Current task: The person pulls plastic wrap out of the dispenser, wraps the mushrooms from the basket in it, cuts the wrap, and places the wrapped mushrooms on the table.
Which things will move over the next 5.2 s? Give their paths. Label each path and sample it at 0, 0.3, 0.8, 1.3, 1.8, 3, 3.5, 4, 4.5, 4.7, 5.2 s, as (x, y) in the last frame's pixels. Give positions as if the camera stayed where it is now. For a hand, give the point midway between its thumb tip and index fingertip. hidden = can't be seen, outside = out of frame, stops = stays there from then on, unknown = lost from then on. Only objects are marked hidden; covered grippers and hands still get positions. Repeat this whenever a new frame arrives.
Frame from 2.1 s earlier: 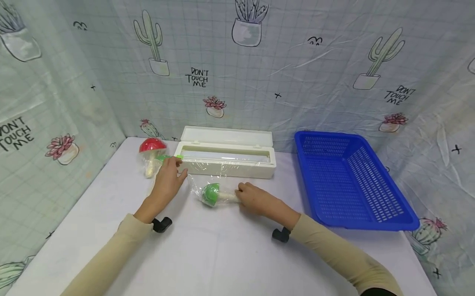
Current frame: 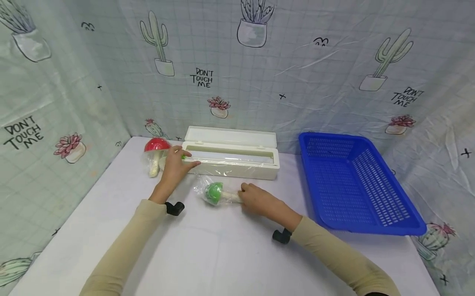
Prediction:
green-capped toy mushroom in plastic wrap: (221, 195) (222, 189) (222, 183) (222, 183) (222, 183) (222, 183) (222, 183) (222, 183) (222, 183) (222, 183) (225, 180)
small green slide cutter: (184, 157) (184, 157) (184, 157) (187, 157) (186, 159) (202, 159) (242, 160) (280, 162) stops
right hand: (240, 201) (248, 200) (216, 165) (190, 159) (185, 160) (199, 161) unknown

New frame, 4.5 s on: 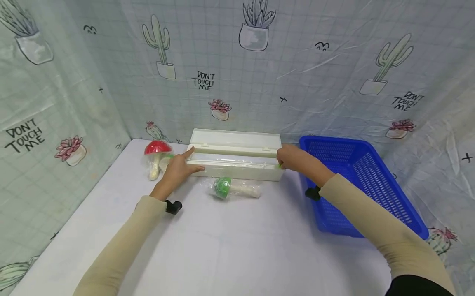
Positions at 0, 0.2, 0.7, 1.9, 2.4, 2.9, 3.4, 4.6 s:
green-capped toy mushroom in plastic wrap: (233, 188) (233, 188) (230, 185) (237, 184) (239, 185) (246, 187) (243, 185) (239, 191)
left hand: (196, 158) (197, 159) (202, 164) (222, 197) (223, 198) (222, 193) (223, 183) (224, 188)
right hand: (281, 168) (265, 168) (218, 188) (226, 188) (231, 182) (254, 169) (247, 186) (230, 207)

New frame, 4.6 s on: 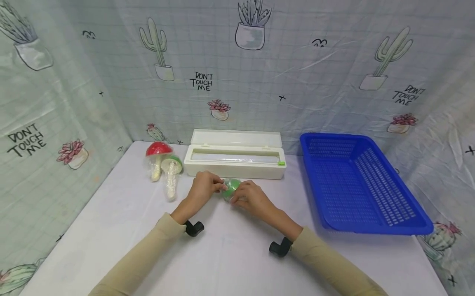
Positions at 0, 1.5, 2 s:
right hand: (231, 206) (240, 194) unknown

